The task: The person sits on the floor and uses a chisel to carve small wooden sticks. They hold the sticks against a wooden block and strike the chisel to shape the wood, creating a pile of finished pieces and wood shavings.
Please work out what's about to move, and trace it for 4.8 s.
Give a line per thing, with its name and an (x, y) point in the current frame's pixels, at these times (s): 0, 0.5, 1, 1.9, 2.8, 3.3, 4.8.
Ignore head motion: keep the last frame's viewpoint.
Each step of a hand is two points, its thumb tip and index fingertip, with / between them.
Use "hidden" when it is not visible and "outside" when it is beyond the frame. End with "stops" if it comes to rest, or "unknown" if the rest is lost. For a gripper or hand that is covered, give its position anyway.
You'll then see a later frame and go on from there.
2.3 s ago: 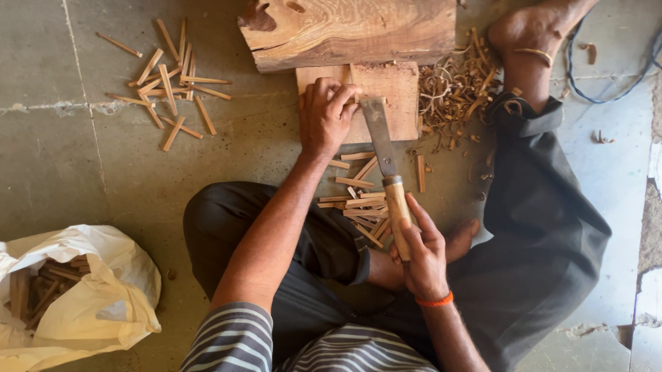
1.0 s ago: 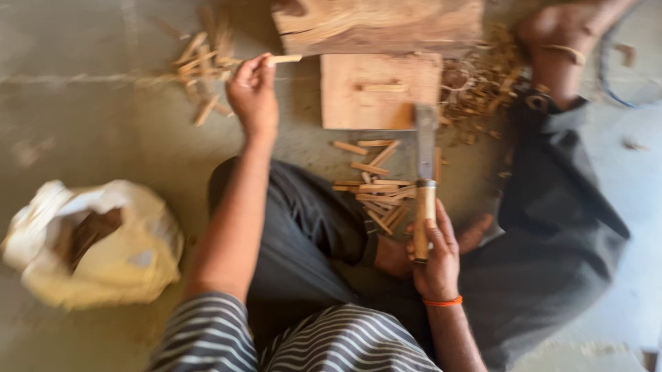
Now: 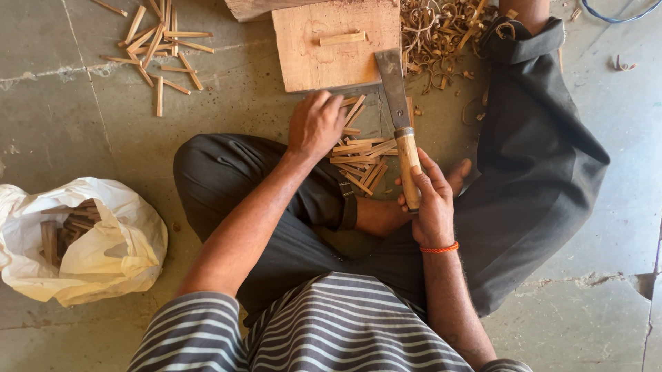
wood-handled chisel: (402, 130) (399, 130) (399, 135) (383, 126) (354, 103) (345, 79) (353, 88)
small wooden stick: (345, 102) (337, 96) (338, 33) (331, 25) (335, 25) outside (333, 18)
left hand: (341, 111)/(335, 103) (334, 95)/(335, 101) (338, 26)/(326, 30) (342, 55)/(339, 34) (335, 48)/(346, 39) (331, 51)/(343, 32) (335, 52)/(342, 32)
right hand: (416, 169)/(415, 149) (413, 169)/(413, 150) (410, 174)/(410, 154) (389, 171)/(399, 145) (355, 140)/(367, 119) (347, 131)/(357, 108) (362, 128)/(370, 107)

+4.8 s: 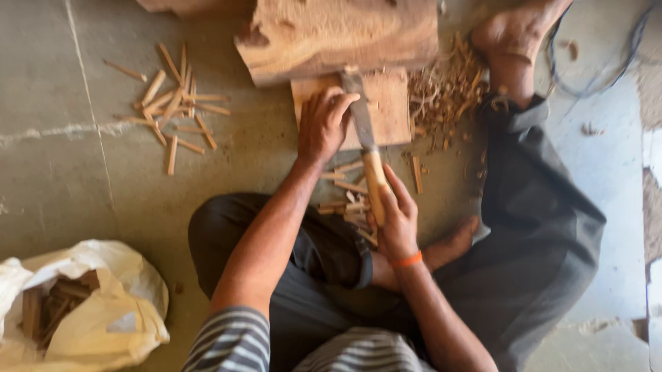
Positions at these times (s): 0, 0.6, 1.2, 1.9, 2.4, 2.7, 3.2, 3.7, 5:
wood-handled chisel: (369, 148) (390, 182) (379, 181) (403, 171) (385, 187) (379, 185) (369, 156) (365, 149) (377, 172)
left hand: (347, 112)/(355, 95) (356, 113)/(352, 101) (348, 107)/(355, 108) (357, 119)/(355, 103) (349, 114)/(353, 96) (350, 110)/(358, 110) stops
right hand: (381, 187)/(384, 165) (400, 226)/(405, 199) (389, 221)/(394, 195) (410, 217)/(414, 190) (398, 227)/(401, 201) (387, 227)/(395, 201) (373, 198)/(380, 173) (370, 190)/(379, 166) (385, 214)/(390, 188)

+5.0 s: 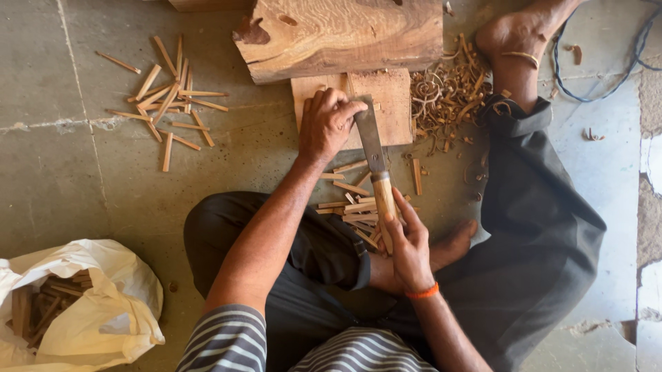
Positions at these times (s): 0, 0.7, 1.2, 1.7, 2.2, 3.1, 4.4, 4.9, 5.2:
wood-handled chisel: (380, 175) (408, 176) (404, 202) (397, 190) (376, 155) (396, 175) (369, 152) (391, 181) (382, 182)
small wooden stick: (350, 89) (346, 95) (366, 101) (357, 92) (353, 85) (356, 91) (353, 87) (352, 91) (348, 93)
left hand: (354, 116)/(360, 107) (351, 102)/(342, 97) (354, 90)/(341, 85) (363, 120)/(363, 105) (355, 119)/(363, 110) (363, 117)/(361, 106) (353, 120)/(359, 103) stops
right hand: (387, 218)/(393, 192) (411, 223)/(414, 195) (409, 245)/(415, 218) (400, 236)/(409, 207) (381, 196)/(388, 172) (405, 216)/(405, 191) (379, 194)/(382, 171) (399, 222)/(402, 196) (390, 221)/(393, 196)

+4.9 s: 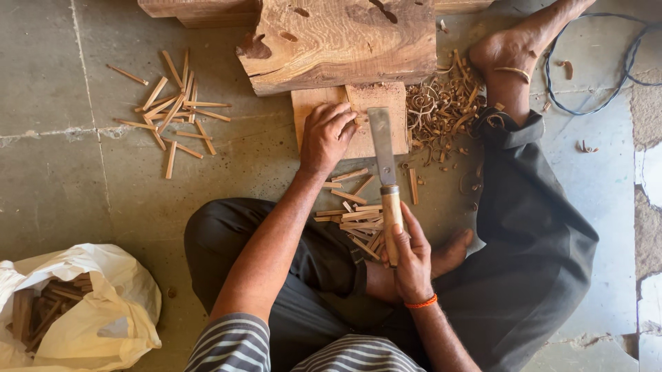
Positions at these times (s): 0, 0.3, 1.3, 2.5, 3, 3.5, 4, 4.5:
wood-handled chisel: (389, 187) (380, 188) (389, 205) (411, 193) (428, 197) (427, 195) (423, 199) (417, 190)
small wooden stick: (350, 100) (347, 102) (200, 107) hidden (199, 144) stops
small wooden stick: hidden hidden hidden hidden (379, 182) (370, 186) (378, 177) (348, 102)
left hand: (357, 126)/(353, 112) (354, 127)/(355, 117) (215, 104)/(192, 96) (401, 109)/(398, 111) (381, 182)/(375, 180) (365, 176)/(363, 174) (378, 174)/(376, 162) (353, 125)/(346, 122)
right hand: (397, 226)/(400, 201) (388, 226)/(392, 202) (395, 245)/(397, 220) (414, 229)/(413, 208) (441, 232)/(438, 213) (439, 233)/(435, 213) (433, 236)/(432, 216) (427, 229)/(427, 210)

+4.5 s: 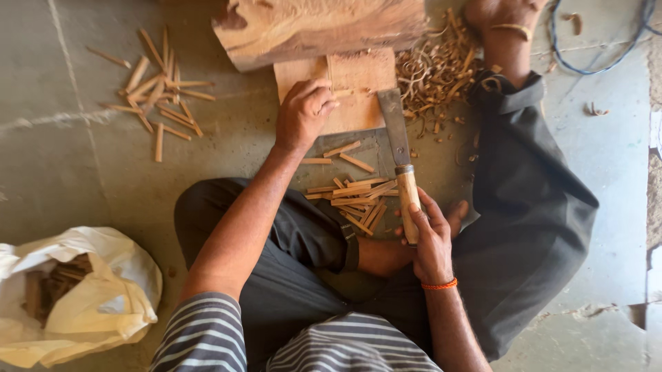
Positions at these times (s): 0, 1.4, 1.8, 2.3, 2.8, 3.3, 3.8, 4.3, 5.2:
wood-handled chisel: (403, 167) (352, 154) (389, 149) (382, 168) (381, 170) (369, 178) (359, 159) (356, 143) (354, 158)
small wooden stick: (330, 76) (331, 82) (330, 85) (331, 81) (331, 81) (334, 81) (332, 80) (330, 65) (335, 92)
left hand: (337, 101)/(329, 98) (337, 107)/(340, 97) (342, 110)/(337, 92) (341, 111)/(341, 92) (344, 113)/(344, 99) (337, 107)/(339, 84) (335, 104)/(340, 102) (334, 102)/(338, 101) (333, 112)/(340, 105)
right hand: (413, 207)/(415, 188) (354, 187)/(365, 161) (391, 193)/(397, 170) (390, 210)/(397, 186) (389, 211)/(396, 187) (379, 219)/(385, 195) (363, 195)/(371, 174) (362, 190)/(368, 166) (354, 180)/(361, 159)

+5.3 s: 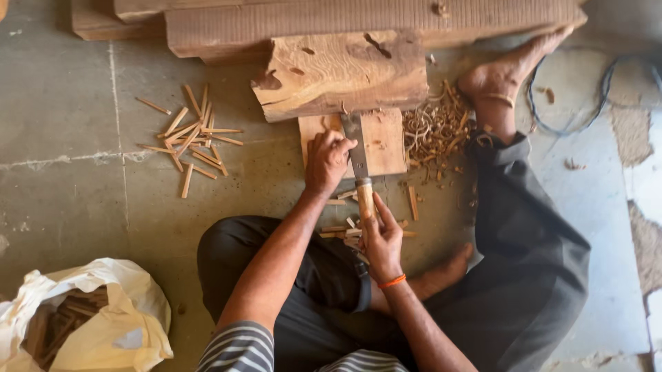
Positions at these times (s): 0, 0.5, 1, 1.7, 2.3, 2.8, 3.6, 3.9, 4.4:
wood-handled chisel: (363, 181) (364, 172) (392, 200) (372, 179) (367, 181) (359, 169) (381, 200) (363, 171) (360, 168)
left hand: (343, 148)/(353, 144) (346, 146)/(349, 133) (355, 144)/(349, 128) (348, 140)/(354, 135) (347, 140)/(353, 137) (344, 141)/(352, 135) (349, 141)/(345, 125) (346, 143)/(350, 136) (344, 147)/(350, 142)
right hand: (368, 215)/(374, 195) (373, 210)/(374, 193) (400, 240)/(405, 217) (376, 215)/(381, 193) (375, 220)/(381, 198) (366, 201)/(372, 183) (392, 239)/(395, 217) (371, 209)/(375, 189) (370, 209)/(373, 188)

